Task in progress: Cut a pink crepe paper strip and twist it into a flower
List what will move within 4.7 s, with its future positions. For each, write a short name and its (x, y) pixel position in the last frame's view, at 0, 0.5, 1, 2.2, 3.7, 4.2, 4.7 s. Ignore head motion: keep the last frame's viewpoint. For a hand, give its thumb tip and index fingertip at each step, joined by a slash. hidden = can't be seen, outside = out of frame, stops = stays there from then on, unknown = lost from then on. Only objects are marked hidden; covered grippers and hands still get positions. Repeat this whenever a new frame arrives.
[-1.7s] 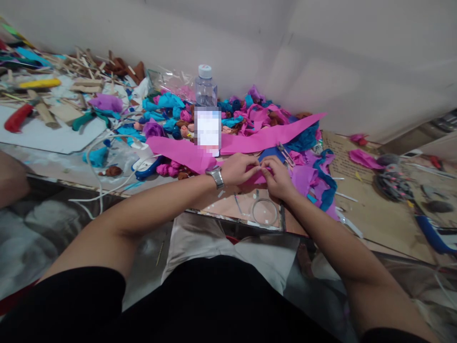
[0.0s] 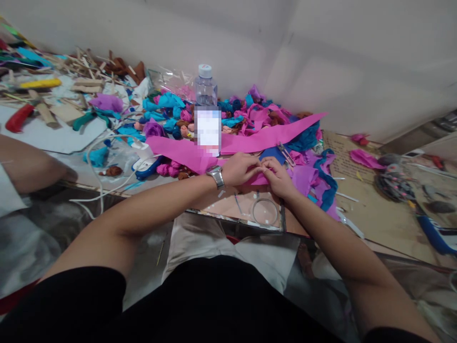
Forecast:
left hand: (265, 170)/(260, 171) (262, 170)/(260, 170) (263, 169)/(260, 169) (259, 168)/(259, 168) (262, 168)/(261, 169) (258, 157)/(256, 160) (258, 165)/(261, 165)

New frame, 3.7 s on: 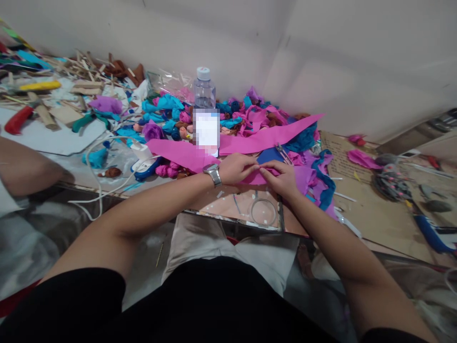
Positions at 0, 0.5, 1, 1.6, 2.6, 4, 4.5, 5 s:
left hand: (260, 168)/(259, 170) (256, 157)/(254, 161) (256, 166)/(259, 166) (252, 162)/(258, 163) (253, 165)/(256, 164) (260, 167)/(256, 171) stops

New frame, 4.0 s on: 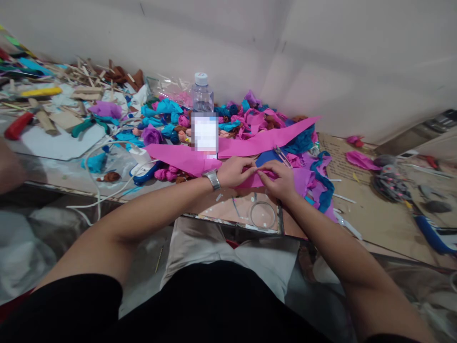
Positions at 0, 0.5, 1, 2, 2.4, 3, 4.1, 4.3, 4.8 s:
left hand: (259, 169)/(255, 174) (259, 169)/(255, 174) (259, 170)/(256, 173) (258, 171)/(255, 174) (258, 173)/(255, 174) (257, 172)/(255, 172) (249, 164)/(252, 164) (248, 161)/(249, 163) (257, 174)/(256, 174)
right hand: (258, 172)/(258, 172) (259, 172)/(258, 172) (259, 171)/(259, 172) (259, 171)/(260, 174) (259, 172)/(261, 175) (258, 171)/(259, 174) (266, 168)/(266, 171) (267, 166)/(268, 170) (260, 171)/(260, 174)

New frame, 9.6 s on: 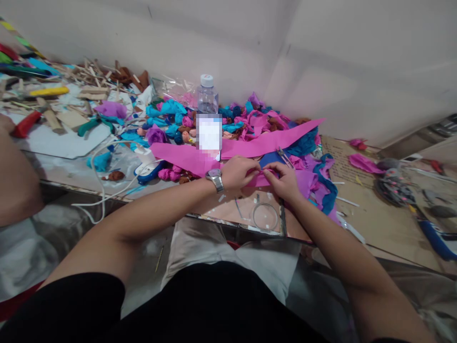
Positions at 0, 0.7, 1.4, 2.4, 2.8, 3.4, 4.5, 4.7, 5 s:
right hand: (264, 171)/(263, 171) (265, 168)/(263, 171) (269, 164)/(264, 169) (274, 162)/(268, 160) (280, 158)/(275, 157) (263, 173)/(262, 171) (259, 178)/(258, 176) stops

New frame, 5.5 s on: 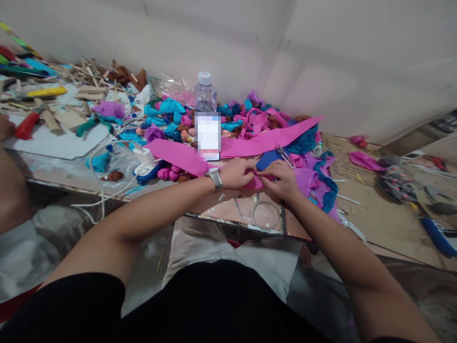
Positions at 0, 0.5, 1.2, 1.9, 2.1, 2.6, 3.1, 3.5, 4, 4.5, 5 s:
left hand: (251, 174)/(259, 176) (251, 175)/(256, 178) (256, 171)/(253, 178) (257, 173)/(256, 177) stops

